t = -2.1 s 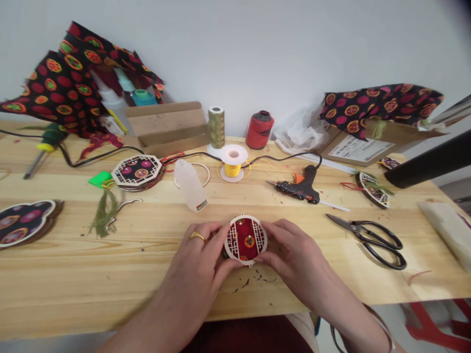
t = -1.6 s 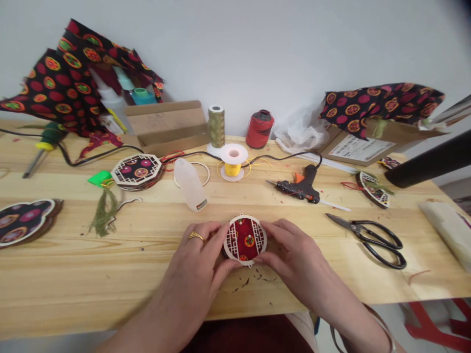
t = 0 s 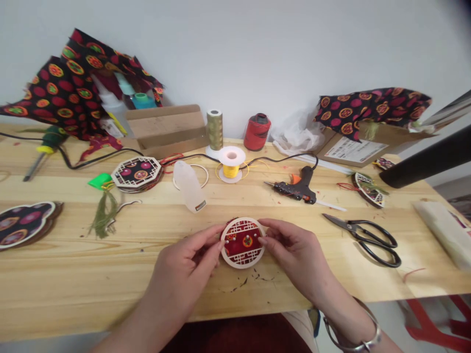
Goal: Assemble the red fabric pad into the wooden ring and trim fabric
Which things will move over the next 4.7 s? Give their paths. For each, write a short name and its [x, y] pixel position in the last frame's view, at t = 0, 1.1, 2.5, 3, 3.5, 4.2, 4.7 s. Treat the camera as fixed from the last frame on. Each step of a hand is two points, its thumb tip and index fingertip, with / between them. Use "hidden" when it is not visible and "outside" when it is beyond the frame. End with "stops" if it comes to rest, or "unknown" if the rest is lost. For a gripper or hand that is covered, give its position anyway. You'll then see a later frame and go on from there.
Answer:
left hand: [223, 242]/[226, 227] [234, 251]/[230, 218] stops
right hand: [261, 238]/[256, 224] [255, 254]/[250, 218] [254, 255]/[247, 223] stops

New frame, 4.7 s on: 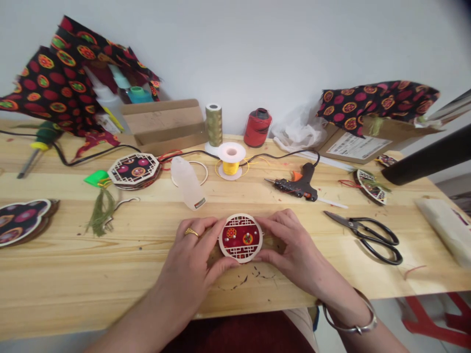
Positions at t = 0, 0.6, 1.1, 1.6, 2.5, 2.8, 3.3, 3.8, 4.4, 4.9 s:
round wooden lattice frame: [241, 238] [240, 237] [241, 237] [252, 238] [288, 210] [292, 213] stops
left hand: [233, 250]/[229, 219] [234, 249]/[228, 219] [234, 252]/[228, 220] [244, 265]/[230, 219] [234, 218]/[236, 222] [233, 219]/[236, 225] [232, 219]/[236, 226] [230, 218]/[235, 228] [229, 220]/[235, 225] [188, 209]/[169, 206]
right hand: [253, 251]/[248, 219] [252, 252]/[246, 219] [254, 252]/[249, 221] [272, 238]/[268, 218] [270, 234]/[259, 226] [237, 257]/[241, 228] [232, 262]/[238, 231] [228, 263]/[237, 229] [231, 260]/[238, 229] [278, 233]/[272, 244]

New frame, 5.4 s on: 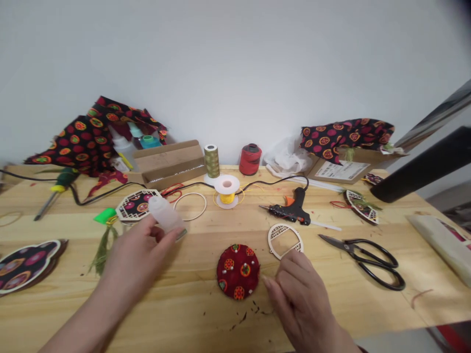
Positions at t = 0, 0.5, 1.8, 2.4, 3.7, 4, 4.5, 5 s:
thin wooden ring: [190, 207] [190, 207] [238, 274] [245, 273] [240, 269] stops
translucent plastic squeeze bottle: [167, 217] [156, 214] stops
left hand: [179, 228]/[167, 236] [174, 253]/[174, 257] [219, 326]/[243, 300] [224, 263]/[231, 255] [235, 300]/[225, 239] [236, 293]/[227, 235] [234, 291]/[227, 237] [235, 289]/[228, 237]
right hand: [270, 274]/[285, 306] [261, 310]/[260, 308] [254, 286]/[250, 268] [256, 258]/[249, 260] [269, 252]/[260, 236] [253, 283]/[253, 239] stops

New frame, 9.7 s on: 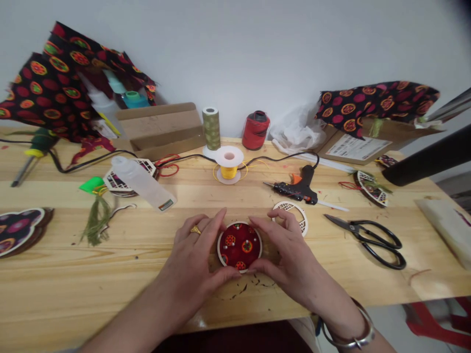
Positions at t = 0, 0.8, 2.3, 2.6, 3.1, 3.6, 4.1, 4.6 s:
left hand: [237, 263]/[226, 211] [233, 261]/[226, 213] [235, 262]/[226, 215] [227, 258]/[222, 214] [233, 262]/[224, 220] stops
right hand: [253, 261]/[250, 221] [251, 268]/[246, 226] [258, 257]/[258, 226] [259, 257]/[258, 227] [258, 257]/[258, 229] [260, 256]/[255, 228] [259, 258]/[255, 231] [269, 253]/[264, 234]

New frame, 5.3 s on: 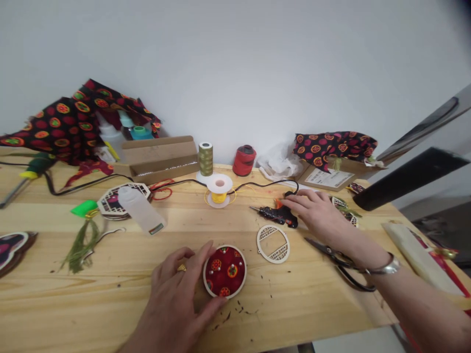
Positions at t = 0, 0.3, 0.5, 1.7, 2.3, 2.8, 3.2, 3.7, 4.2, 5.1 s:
black hot glue gun: [281, 215] [280, 215] [278, 217] [294, 286] [289, 290] [280, 292] [271, 293] [269, 290] [284, 272] [274, 290]
right hand: [304, 214]/[280, 202] [292, 208]/[271, 208] [289, 209]/[271, 209] [291, 290]/[284, 290] [287, 289]/[291, 294] [274, 299]/[283, 307] [264, 304]/[272, 310] [265, 302]/[275, 308] [279, 279]/[279, 283] [269, 298]/[282, 305]

